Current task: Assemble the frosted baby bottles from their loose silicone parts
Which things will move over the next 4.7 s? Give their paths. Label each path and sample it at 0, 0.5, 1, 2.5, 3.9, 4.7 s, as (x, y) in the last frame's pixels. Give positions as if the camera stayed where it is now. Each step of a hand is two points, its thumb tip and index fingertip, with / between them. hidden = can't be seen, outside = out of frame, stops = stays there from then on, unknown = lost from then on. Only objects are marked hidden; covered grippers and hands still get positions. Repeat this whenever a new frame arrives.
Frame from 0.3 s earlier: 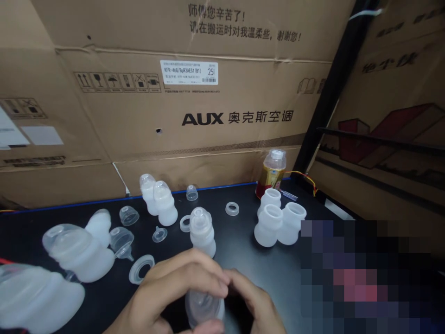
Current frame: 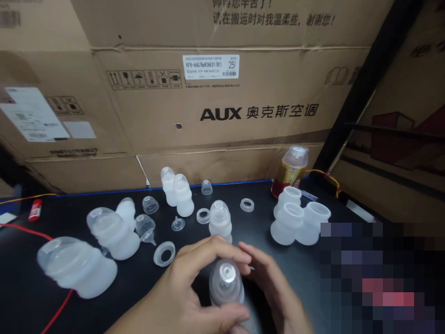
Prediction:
frosted baby bottle body: (227, 299) (228, 287) (224, 284) (226, 293) (226, 293) (230, 304)
clear dome bottle cap: (227, 281) (217, 288) (229, 278) (256, 248) (268, 267) (268, 267)
translucent screw collar ring: (227, 291) (226, 285) (221, 280) (176, 298) (195, 261) (231, 288)
clear silicone nipple: (227, 276) (227, 267) (222, 272) (178, 300) (177, 314) hidden
left hand: (252, 321)/(254, 269) (256, 324)/(247, 279) (257, 316)/(241, 265) (188, 296)/(183, 291) (201, 268)/(201, 242) (229, 298)/(226, 305)
right hand: (229, 316)/(239, 249) (217, 283)/(219, 268) (224, 270)/(234, 239) (254, 249)/(251, 235) (221, 311)/(239, 248) (229, 308)/(221, 281)

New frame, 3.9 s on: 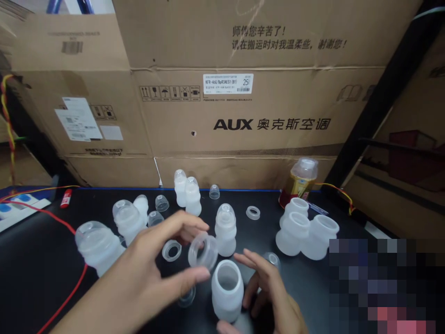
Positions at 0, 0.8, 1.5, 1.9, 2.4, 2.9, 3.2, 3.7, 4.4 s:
frosted baby bottle body: (227, 292) (231, 304) (232, 302) (232, 305) (232, 302) stops
translucent screw collar ring: (203, 253) (234, 283) (233, 283) (233, 287) (233, 281) (231, 279) (233, 278) (233, 288) (232, 280)
left hand: (208, 261)/(210, 237) (231, 294)/(229, 297) (235, 305)/(249, 270) (235, 314)/(252, 277) (247, 293)/(249, 272) (245, 295)/(250, 294) (246, 294)/(242, 297) (248, 303)/(250, 279) (248, 298)/(237, 291)
right hand: (223, 308)/(244, 251) (230, 308)/(225, 281) (231, 311)/(225, 278) (229, 310)/(222, 282) (230, 308)/(222, 283) (228, 308)/(220, 275) stops

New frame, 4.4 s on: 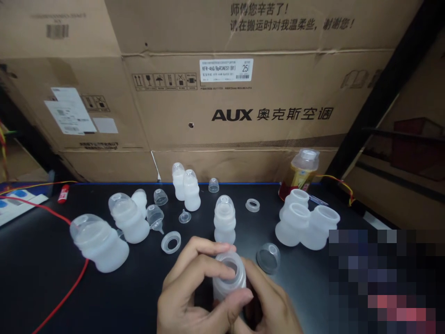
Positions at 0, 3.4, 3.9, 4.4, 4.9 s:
frosted baby bottle body: (229, 290) hidden hidden hidden (234, 279)
translucent screw collar ring: (229, 270) (228, 276) (230, 274) (233, 268) (236, 263)
left hand: (246, 287)/(234, 281) (239, 305)/(234, 243) (242, 294)/(226, 249) (217, 307)/(211, 254) (184, 286)/(188, 283)

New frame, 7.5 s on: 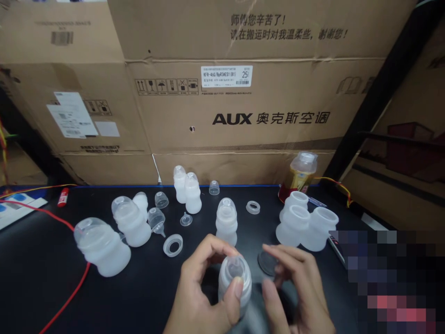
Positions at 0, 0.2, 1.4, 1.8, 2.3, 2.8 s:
frosted baby bottle body: (234, 291) (237, 300) (243, 306) (241, 303) (242, 306) (244, 309)
clear dome bottle cap: (269, 262) (266, 257) (252, 286) (250, 287) (250, 294) (254, 294)
translucent screw collar ring: (235, 275) (239, 283) (248, 291) (247, 291) (248, 297) (251, 298)
clear silicone nipple: (236, 267) (241, 275) (251, 281) (250, 281) (251, 287) (253, 287)
left hand: (240, 279)/(236, 264) (248, 287)/(240, 271) (271, 300)/(240, 254) (268, 299)/(239, 253) (268, 319)/(242, 259) (269, 313)/(256, 265)
right hand: (269, 272)/(263, 249) (260, 260)/(256, 242) (255, 283)/(236, 249) (249, 279)/(229, 248) (252, 288)/(234, 264) (249, 289)/(235, 266)

